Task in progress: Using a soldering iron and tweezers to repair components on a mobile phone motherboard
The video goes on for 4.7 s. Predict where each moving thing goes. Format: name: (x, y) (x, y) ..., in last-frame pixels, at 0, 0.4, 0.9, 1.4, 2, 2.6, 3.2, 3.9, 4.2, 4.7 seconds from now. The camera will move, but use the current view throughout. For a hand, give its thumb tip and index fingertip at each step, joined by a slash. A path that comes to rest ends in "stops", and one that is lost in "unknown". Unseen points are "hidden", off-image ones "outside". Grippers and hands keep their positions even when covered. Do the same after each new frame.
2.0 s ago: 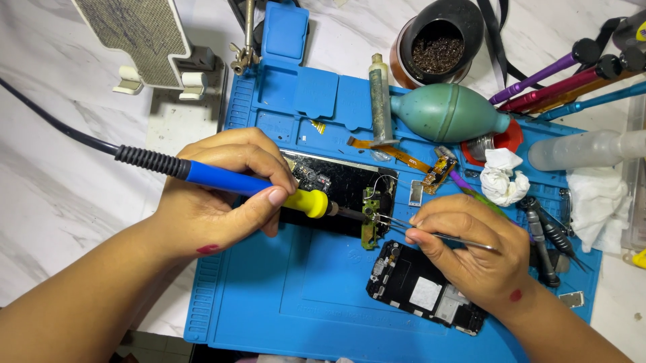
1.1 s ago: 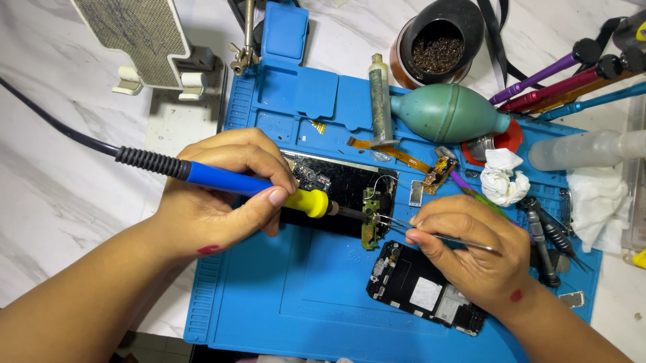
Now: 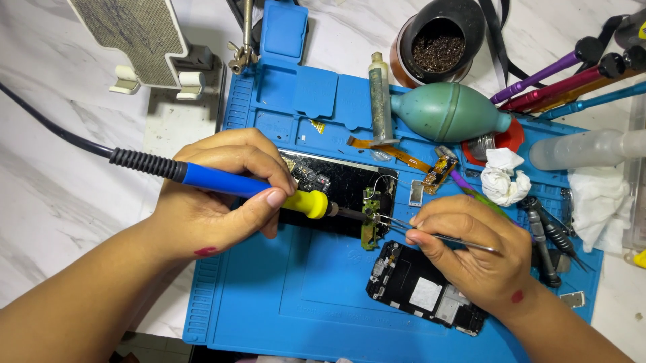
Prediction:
blue and yellow soldering iron: (234, 185) (235, 184) (235, 183) (231, 182) (233, 183) (234, 180) (244, 160) (237, 152) (240, 154) (246, 153)
curved metal tweezers: (441, 236) (442, 234) (445, 223) stops
left hand: (285, 190)/(289, 193) (285, 192)/(289, 195) (287, 190)/(287, 197) (285, 188)/(286, 195) (287, 188)/(288, 195) (286, 187)/(286, 193) (285, 167)/(282, 173) (274, 155)/(275, 163) (278, 159)/(279, 166) (282, 154)/(283, 164)
right hand: (411, 233)/(418, 233) (412, 233)/(419, 230) (415, 228)/(419, 219) (413, 229)/(420, 223) (413, 231)/(420, 225) (412, 232)/(420, 226) stops

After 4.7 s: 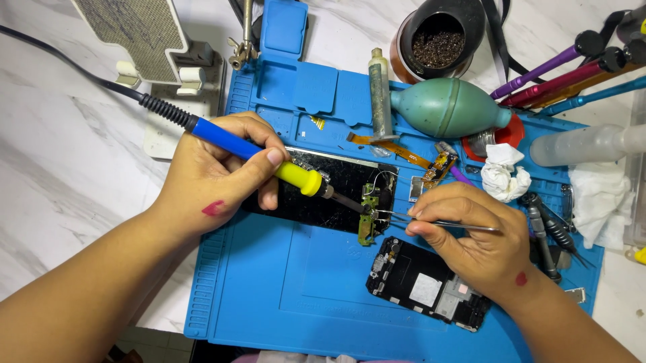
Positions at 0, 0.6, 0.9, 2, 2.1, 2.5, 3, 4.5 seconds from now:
blue and yellow soldering iron: (246, 149) (249, 145) (245, 144) (251, 143) (250, 144) (251, 142) (250, 142) (256, 140)
left hand: (283, 150)/(283, 160) (281, 144)/(284, 155) (279, 143)/(282, 153) (283, 141)/(286, 150) stops

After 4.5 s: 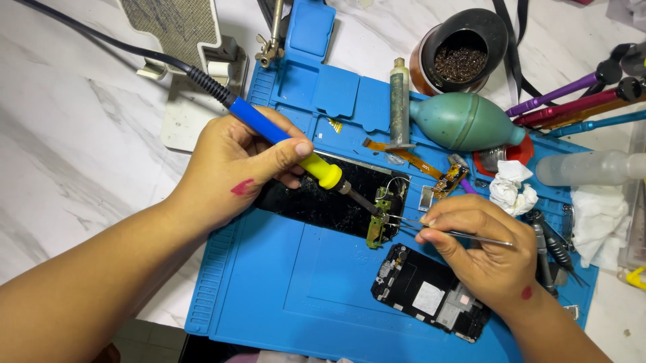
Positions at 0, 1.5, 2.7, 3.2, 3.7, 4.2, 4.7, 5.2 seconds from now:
blue and yellow soldering iron: (280, 138) (266, 151) (249, 180) (253, 169) (259, 172) (260, 171) (260, 179) (261, 173)
curved metal tweezers: (452, 233) (449, 234) (451, 231) (453, 227) (452, 230) (451, 230) (445, 246) (445, 244)
left hand: (309, 145)/(305, 148) (299, 166)/(300, 159) (279, 199)/(295, 213) (300, 195)/(304, 188) (302, 198)/(309, 192) (304, 197)/(311, 191) (307, 196)/(304, 199) (306, 190)/(302, 193)
right hand: (424, 233)/(428, 231) (418, 235)/(426, 228) (420, 231)/(428, 226) (425, 232)/(430, 222) (422, 232)/(428, 225) (422, 231)/(428, 226) (414, 243)/(423, 236) (413, 242)/(423, 235)

